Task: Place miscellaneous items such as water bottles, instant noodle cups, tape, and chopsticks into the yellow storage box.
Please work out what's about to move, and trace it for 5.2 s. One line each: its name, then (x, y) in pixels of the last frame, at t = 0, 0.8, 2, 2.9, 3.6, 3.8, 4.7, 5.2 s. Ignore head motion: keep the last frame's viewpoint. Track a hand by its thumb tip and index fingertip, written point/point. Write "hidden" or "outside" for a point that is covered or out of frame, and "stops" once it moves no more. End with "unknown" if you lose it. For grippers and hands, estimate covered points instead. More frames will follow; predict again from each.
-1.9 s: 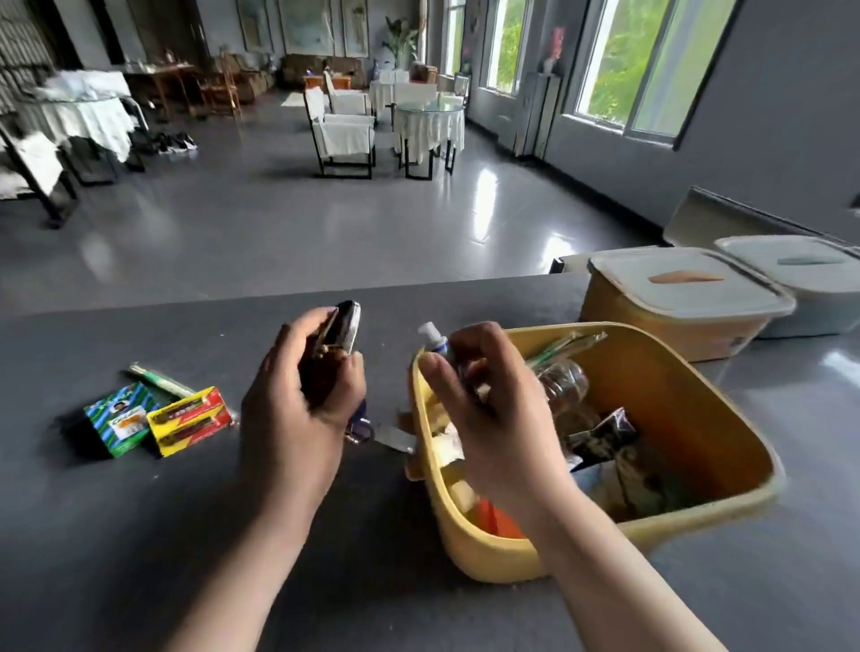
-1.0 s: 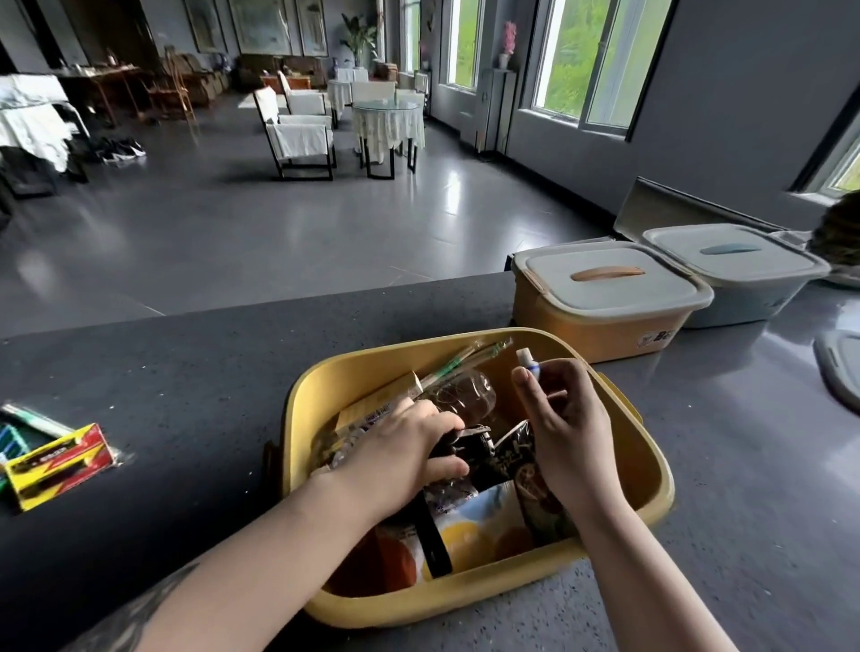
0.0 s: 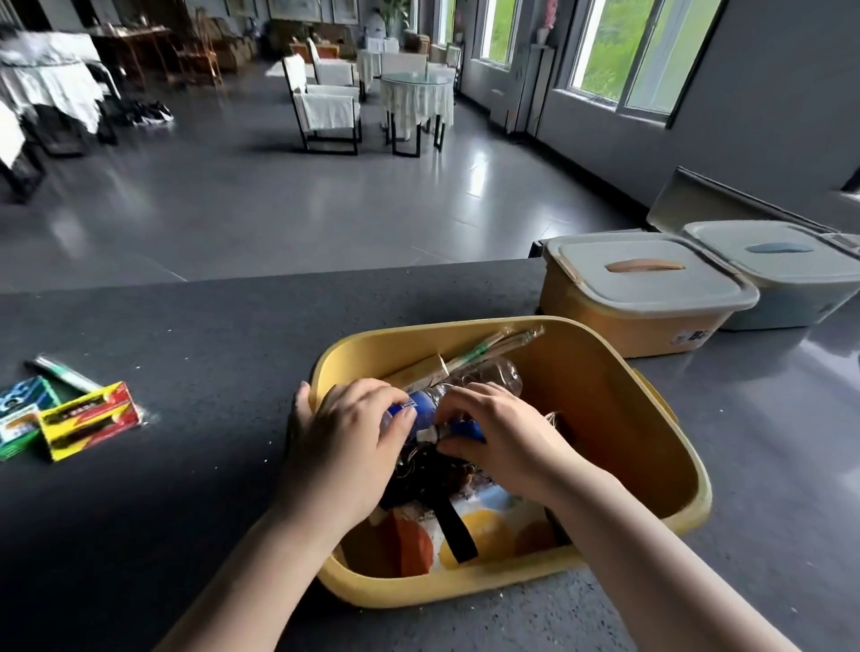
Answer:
green and blue striped card box: (21, 414) (21, 414) (15, 416) (27, 463) (344, 387) (422, 389) (469, 402) (453, 415)
yellow and red battery pack: (89, 419) (89, 419) (81, 422) (104, 426) (444, 415) (519, 425) (522, 433) (516, 419)
left hand: (405, 401)/(407, 398) (348, 400)/(353, 373) (18, 437)/outside (44, 463)/(2, 433) (374, 409)/(335, 323) (455, 410)/(423, 327) (510, 409)/(462, 332) (480, 390)/(433, 342)
right hand: (435, 441)/(437, 418) (439, 441)/(427, 409) (26, 459)/(96, 386) (34, 452)/(109, 376) (390, 457)/(446, 374) (481, 466)/(516, 380) (513, 465)/(491, 381) (506, 471)/(507, 383)

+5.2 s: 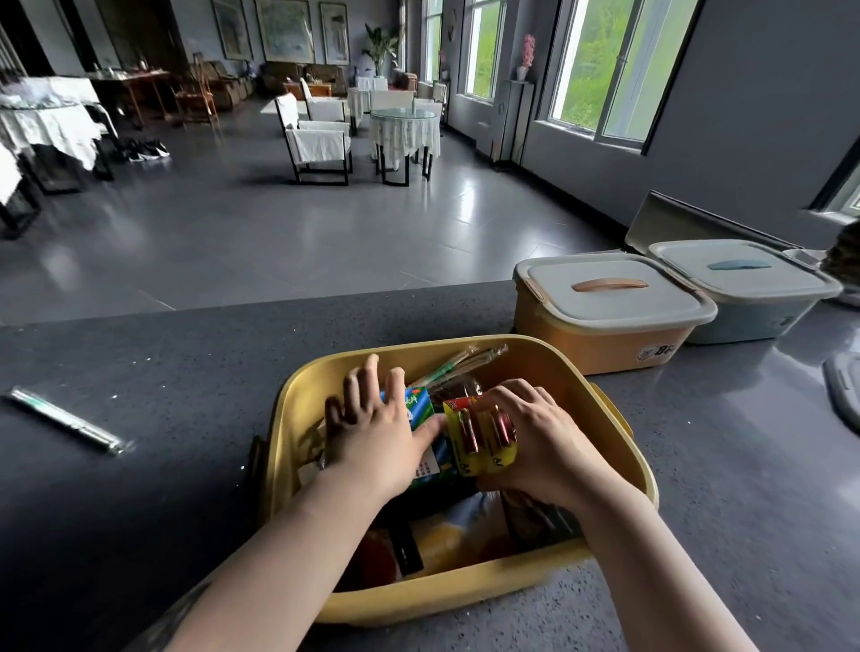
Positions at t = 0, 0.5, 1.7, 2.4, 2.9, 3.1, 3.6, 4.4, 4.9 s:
green and blue striped card box: (421, 434) (423, 453) (430, 440) stops
chopsticks in clear and green wrapper: (69, 421) (69, 421) (69, 421) (55, 416) (40, 413) (55, 339) (398, 365) (412, 382) (480, 368)
left hand: (442, 408)/(399, 363) (448, 447)/(401, 370) (188, 411)/(177, 375) outside outside (25, 455)/(45, 433) (321, 415)/(324, 370) (349, 424)/(302, 389) (699, 444)/(677, 409)
right hand: (468, 486)/(469, 400) (465, 477)/(463, 400) (287, 441)/(277, 389) (38, 466)/(67, 422) (72, 433)/(84, 437) (88, 377)/(90, 376) (460, 363)/(451, 361) (453, 356)/(439, 345) (734, 464)/(728, 435)

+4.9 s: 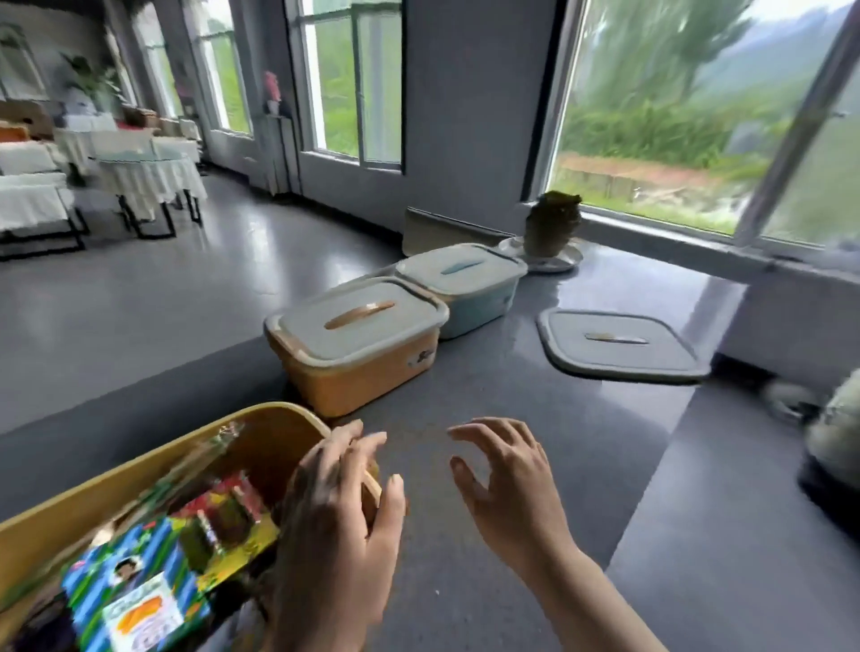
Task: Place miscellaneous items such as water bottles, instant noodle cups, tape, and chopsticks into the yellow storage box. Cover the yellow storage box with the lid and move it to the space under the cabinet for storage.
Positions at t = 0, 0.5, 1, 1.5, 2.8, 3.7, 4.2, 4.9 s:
white lid with yellow handle: (619, 343) (619, 343) (609, 356) (610, 354) (180, 556) (146, 596) (188, 576) (215, 561)
left hand: (395, 475)/(388, 439) (561, 408)/(551, 394) (581, 349)/(559, 334) (577, 330)/(569, 330) outside (318, 474)/(287, 432) (225, 536)/(202, 508) outside
right hand: (454, 461)/(447, 436) (626, 401)/(620, 384) (679, 354)/(698, 343) (675, 344)/(710, 341) (328, 478)/(351, 433) (329, 489)/(339, 475) (319, 490)/(299, 426) outside

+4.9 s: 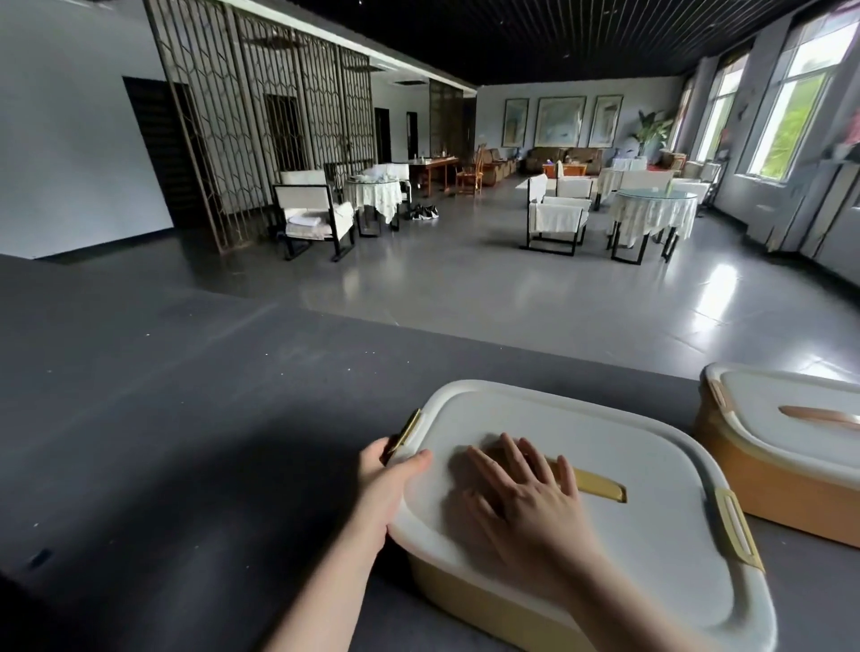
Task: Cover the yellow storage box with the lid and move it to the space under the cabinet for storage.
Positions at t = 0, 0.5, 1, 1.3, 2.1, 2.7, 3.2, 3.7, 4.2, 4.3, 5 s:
white lid with yellow handle: (571, 500) (555, 491) (546, 482) (547, 486) (338, 566) outside outside outside outside outside hidden
yellow storage box: (537, 605) (537, 605) (536, 602) (540, 608) outside outside outside outside outside outside outside
left hand: (432, 461)/(413, 449) (433, 456)/(421, 452) (457, 433)/(427, 405) (438, 433)/(431, 412) (160, 645)/(126, 611) outside outside outside unknown
right hand: (468, 492)/(470, 459) (480, 490)/(474, 458) (674, 511)/(727, 473) (687, 512)/(720, 481) (481, 513)/(464, 457) outside outside outside outside outside unknown

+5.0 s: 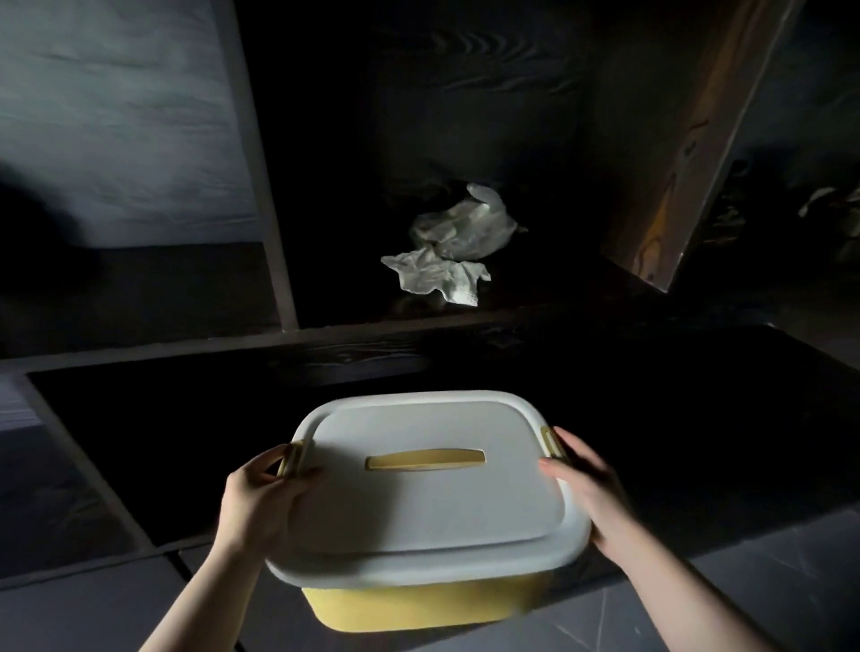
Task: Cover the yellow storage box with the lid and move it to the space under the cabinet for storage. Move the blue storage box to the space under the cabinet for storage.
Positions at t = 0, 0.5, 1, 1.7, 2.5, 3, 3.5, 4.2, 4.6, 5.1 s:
white lid with yellow handle: (427, 473) (427, 419) (427, 398) (433, 387) hidden hidden hidden hidden hidden hidden
yellow storage box: (430, 583) (429, 508) (441, 478) (442, 456) hidden hidden hidden hidden hidden hidden
left hand: (324, 483)/(310, 452) (349, 427)/(327, 400) (414, 430)/(396, 404) (373, 517)/(322, 504) unknown
right hand: (538, 465)/(547, 428) (514, 410)/(518, 389) (460, 427)/(459, 404) (475, 479)/(469, 444) outside unknown

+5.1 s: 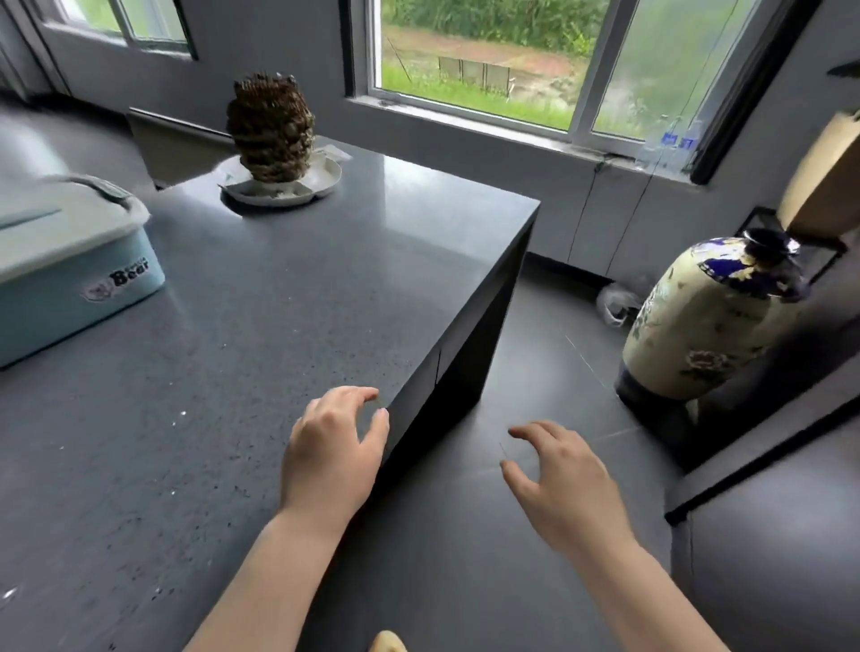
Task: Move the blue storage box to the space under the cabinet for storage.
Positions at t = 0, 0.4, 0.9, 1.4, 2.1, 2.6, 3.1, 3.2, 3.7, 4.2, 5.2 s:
blue storage box with lid: (64, 263) (64, 263) (64, 263) (19, 264) (146, 280) (152, 345) outside outside hidden hidden hidden
left hand: (379, 412)/(375, 393) (247, 324)/(239, 315) (27, 279)/outside outside (29, 286)/outside (35, 394)/outside unknown
right hand: (507, 449)/(509, 416) (346, 304)/(344, 284) (187, 233)/(173, 211) (103, 205)/(116, 188) (221, 221)/(224, 202) (214, 252)/(210, 239) outside outside unknown

